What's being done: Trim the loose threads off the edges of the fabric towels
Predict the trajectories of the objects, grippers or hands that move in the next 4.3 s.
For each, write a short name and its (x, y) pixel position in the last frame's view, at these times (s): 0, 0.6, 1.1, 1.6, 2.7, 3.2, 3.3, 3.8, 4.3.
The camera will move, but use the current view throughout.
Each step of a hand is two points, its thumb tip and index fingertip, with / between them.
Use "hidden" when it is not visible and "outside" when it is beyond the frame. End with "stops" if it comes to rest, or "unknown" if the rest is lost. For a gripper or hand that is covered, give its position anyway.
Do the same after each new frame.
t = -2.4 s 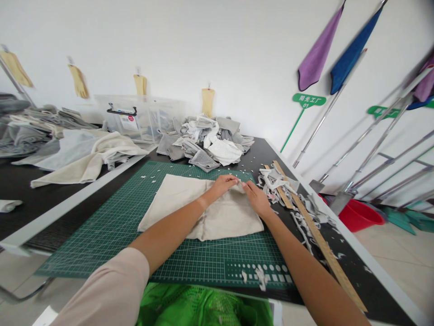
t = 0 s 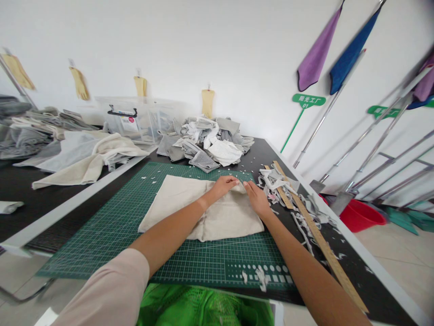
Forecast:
cream fabric towel: (203, 210) (203, 210) (203, 210) (203, 209) (209, 171) (225, 164) (227, 158) (210, 181) (202, 214)
blue-handled thread snips: hidden (248, 187) (248, 190) (248, 195) (282, 172) (331, 145) (349, 138) (309, 132) (248, 173)
left hand: (242, 183)/(240, 184) (240, 181)/(239, 183) (237, 178)/(238, 180) (235, 164)/(236, 166) (197, 108)/(197, 112) (188, 81)/(189, 84) (178, 71)/(181, 72) (164, 92)/(167, 95) (188, 161)/(190, 159)
right hand: (246, 183)/(247, 192) (242, 186)/(243, 188) (242, 191)/(244, 195) (244, 200)/(251, 204) (270, 171)/(280, 179) (306, 146)/(321, 155) (318, 140)/(337, 151) (289, 137)/(308, 148) (243, 175)/(247, 181)

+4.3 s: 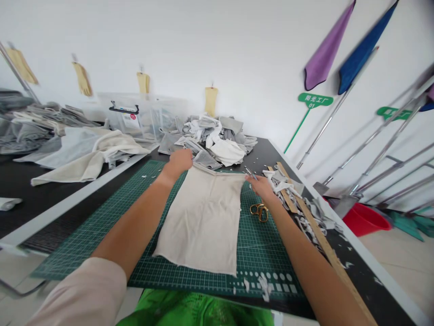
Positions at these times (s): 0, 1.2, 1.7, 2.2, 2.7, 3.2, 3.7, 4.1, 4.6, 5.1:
left hand: (190, 161)/(192, 158) (242, 176)/(242, 178) (243, 177)/(242, 180) stops

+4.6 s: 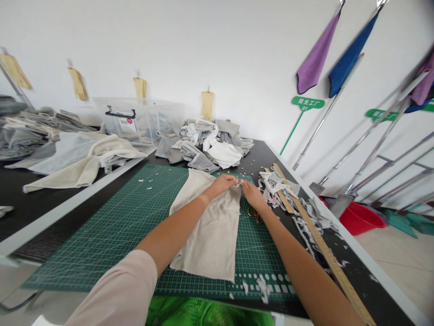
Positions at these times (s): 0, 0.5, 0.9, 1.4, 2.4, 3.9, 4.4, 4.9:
cream fabric towel: (209, 221) (209, 221) (209, 221) (209, 220) (203, 177) (200, 209) stops
blue-handled thread snips: hidden (246, 181) (246, 185) (245, 185) (266, 181) hidden (249, 185) (249, 186)
left hand: (241, 181)/(238, 186) (241, 180)/(239, 184) (240, 180)/(240, 182) (232, 163)/(233, 167) (150, 78)/(160, 83) (194, 173)/(192, 174) (239, 183)/(241, 187) (240, 188)/(236, 186)
right hand: (242, 180)/(242, 189) (245, 176)/(243, 185) (239, 183)/(242, 189) (237, 188)/(243, 191) (255, 187)/(265, 189) unknown

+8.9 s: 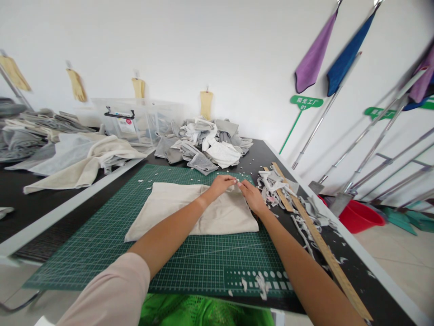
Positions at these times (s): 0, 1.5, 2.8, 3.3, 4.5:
left hand: (238, 181)/(237, 183) (237, 182)/(237, 184) (236, 181)/(237, 182) (238, 182)/(238, 184) (221, 159)/(222, 159)
right hand: (240, 183)/(243, 192) (239, 183)/(242, 191) (239, 183)/(242, 192) (240, 182)/(243, 192) (234, 192)/(242, 196)

